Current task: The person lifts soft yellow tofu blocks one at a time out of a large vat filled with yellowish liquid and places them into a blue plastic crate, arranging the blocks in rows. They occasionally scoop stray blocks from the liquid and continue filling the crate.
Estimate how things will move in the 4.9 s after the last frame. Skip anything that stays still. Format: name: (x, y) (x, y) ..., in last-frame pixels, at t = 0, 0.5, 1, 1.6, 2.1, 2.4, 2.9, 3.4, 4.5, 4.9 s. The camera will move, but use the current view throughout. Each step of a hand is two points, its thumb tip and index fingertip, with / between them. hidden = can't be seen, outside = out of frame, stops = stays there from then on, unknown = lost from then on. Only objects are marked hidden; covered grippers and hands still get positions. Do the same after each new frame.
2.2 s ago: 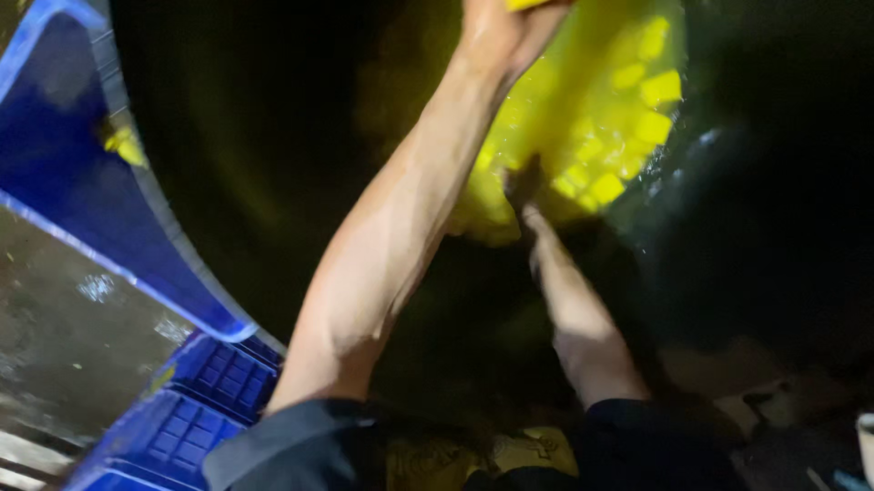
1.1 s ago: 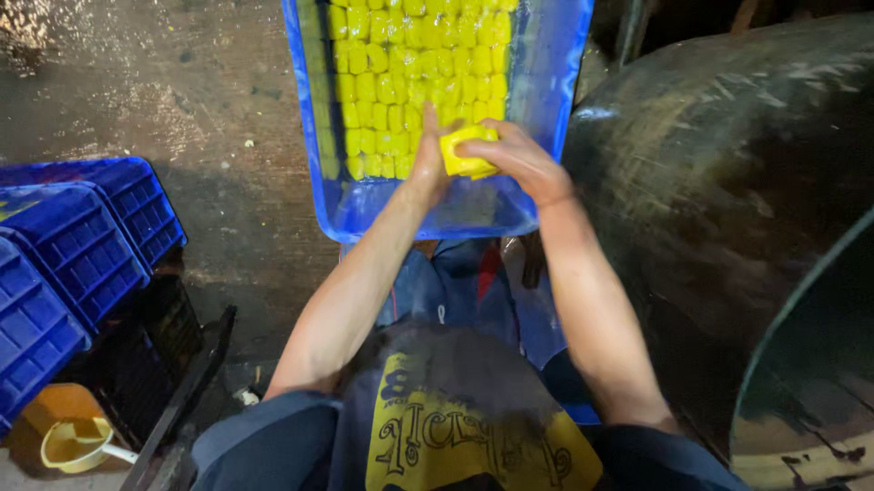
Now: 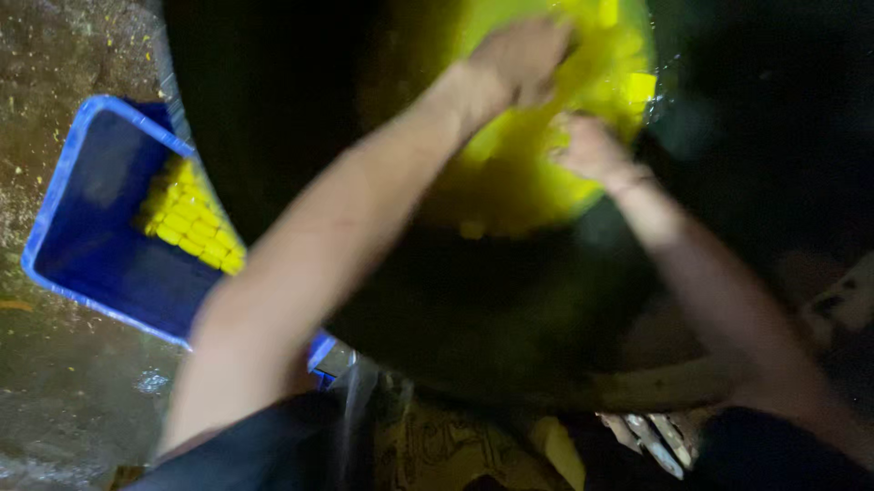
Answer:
stack of yellow tofu blocks: hidden hidden hidden (507, 87) (480, 13) (397, 85) (224, 233) (315, 299) hidden hidden
yellow tofu block: hidden hidden hidden hidden hidden (472, 152) (313, 348) (299, 297) hidden hidden
left hand: (550, 92)/(562, 60) (495, 166)/(501, 136) (493, 113)/(497, 103) (498, 49)/(511, 39) outside unknown
right hand: (538, 151)/(545, 114) (512, 142)/(515, 114) (538, 17)/outside (505, 95)/(515, 78) (480, 91)/(485, 76) (450, 158)/(442, 131) (319, 380)/(306, 313) (284, 307)/(288, 289) (561, 184)/(565, 150) (511, 208)/(512, 193)

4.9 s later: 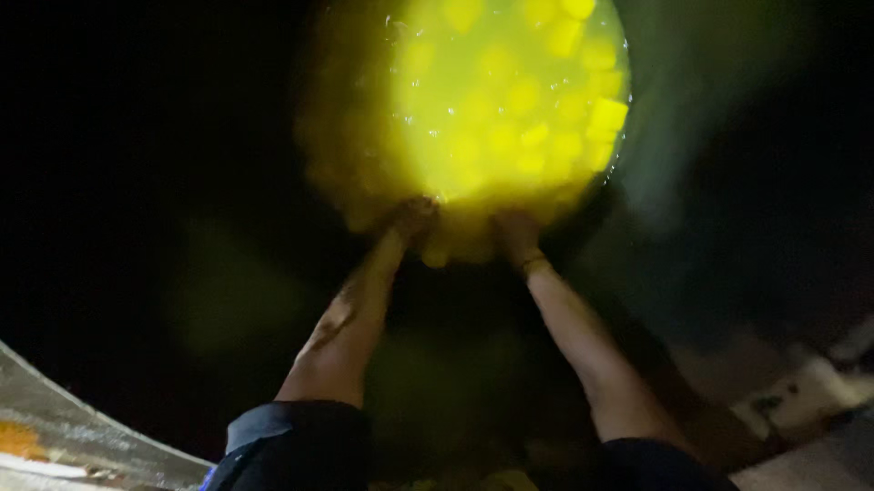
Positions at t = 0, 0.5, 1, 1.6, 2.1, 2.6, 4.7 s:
stack of yellow tofu blocks: hidden hidden hidden (427, 49) outside outside hidden
yellow tofu block: hidden hidden outside (464, 20) hidden hidden hidden
left hand: (442, 209)/(447, 192) (421, 67)/(433, 56) (438, 88)/(459, 66) (415, 15)/(429, 6) outside outside (580, 39)/outside
right hand: (481, 224)/(483, 208) (485, 38)/(493, 5) outside (468, 32)/(468, 1) outside (435, 23)/(437, 3) (515, 123)/(526, 76)

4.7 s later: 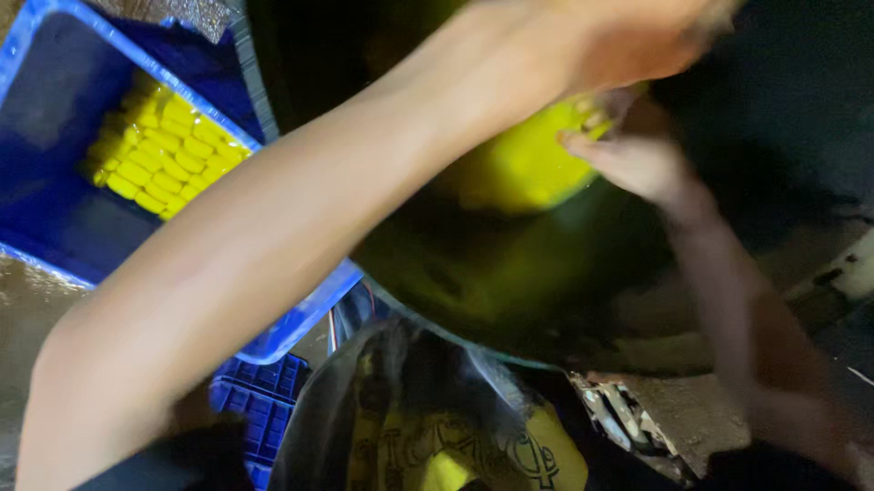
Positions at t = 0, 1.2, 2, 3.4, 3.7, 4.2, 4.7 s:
stack of yellow tofu blocks: hidden (493, 41) (522, 60) (464, 44) (488, 46) (532, 7) (422, 120)
yellow tofu block: hidden hidden hidden (506, 16) (513, 73) hidden hidden
left hand: (645, 74)/(671, 38) (493, 24)/(498, 21) (519, 31)/(524, 29) (452, 14)/(464, 7) (474, 19)/(485, 8) outside unknown
right hand: (557, 150)/(568, 106) (515, 48)/(530, 13) (530, 74)/(533, 54) (501, 30)/(502, 8) (497, 56)/(510, 42) (541, 59)/(552, 51) (514, 99)/(498, 72)

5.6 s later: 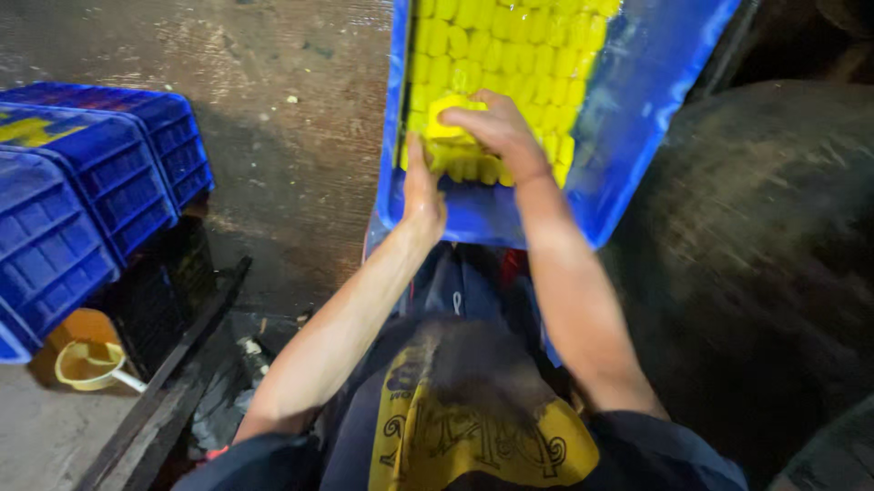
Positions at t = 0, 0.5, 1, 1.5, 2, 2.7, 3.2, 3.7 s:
stack of yellow tofu blocks: hidden hidden hidden hidden hidden (713, 237) (722, 221) outside
left hand: (412, 132)/(443, 122) (462, 126)/(441, 107) unknown
right hand: (447, 130)/(462, 100) (526, 144)/(528, 114) (764, 342)/(794, 324) (632, 246)/(649, 234) (733, 245)/(728, 251) (713, 259)/(720, 252) (771, 213)/(758, 201) (778, 180)/(788, 160)

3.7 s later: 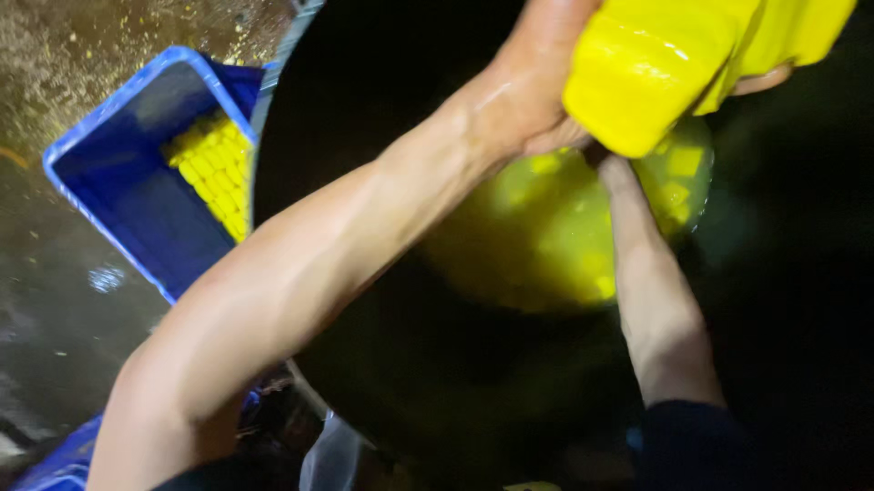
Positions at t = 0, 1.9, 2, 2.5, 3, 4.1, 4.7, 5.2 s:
stack of yellow tofu blocks: hidden hidden hidden hidden hidden (501, 190) (275, 215) (273, 375)
yellow tofu block: hidden hidden hidden hidden hidden hidden (442, 282) (268, 346)
left hand: (622, 8)/outside (574, 269)/(587, 246) (589, 252)/(615, 234) (451, 219)/(460, 202) (551, 99)/(557, 91) (498, 162)/(523, 152) (132, 167)/(201, 121) (270, 290)/(296, 278)
right hand: (571, 121)/(574, 96) (523, 381)/(534, 331) (557, 292)/(569, 253) (438, 255)/(444, 250) (605, 127)/(621, 130) (555, 166)/(571, 141) (442, 302)/(439, 259) (230, 430)/(211, 329)

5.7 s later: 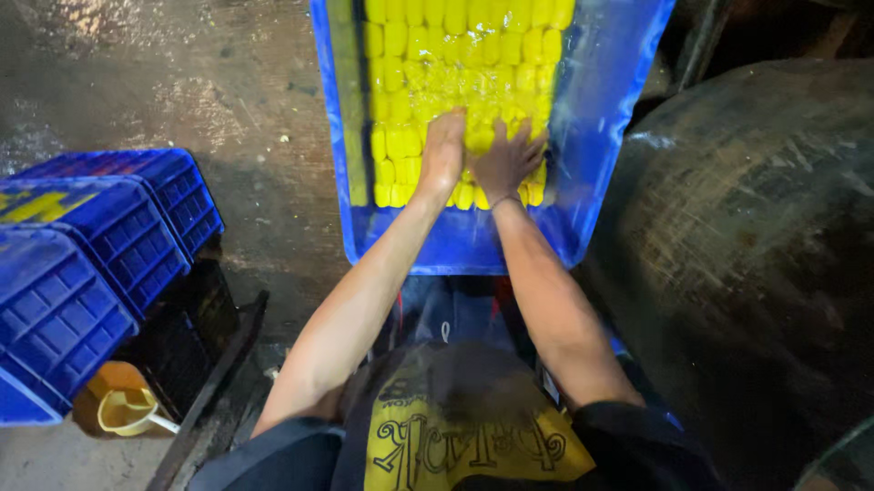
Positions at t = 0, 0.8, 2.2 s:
right hand: (459, 135)/(502, 96) (714, 307)/(728, 295) (732, 229)/(742, 219)

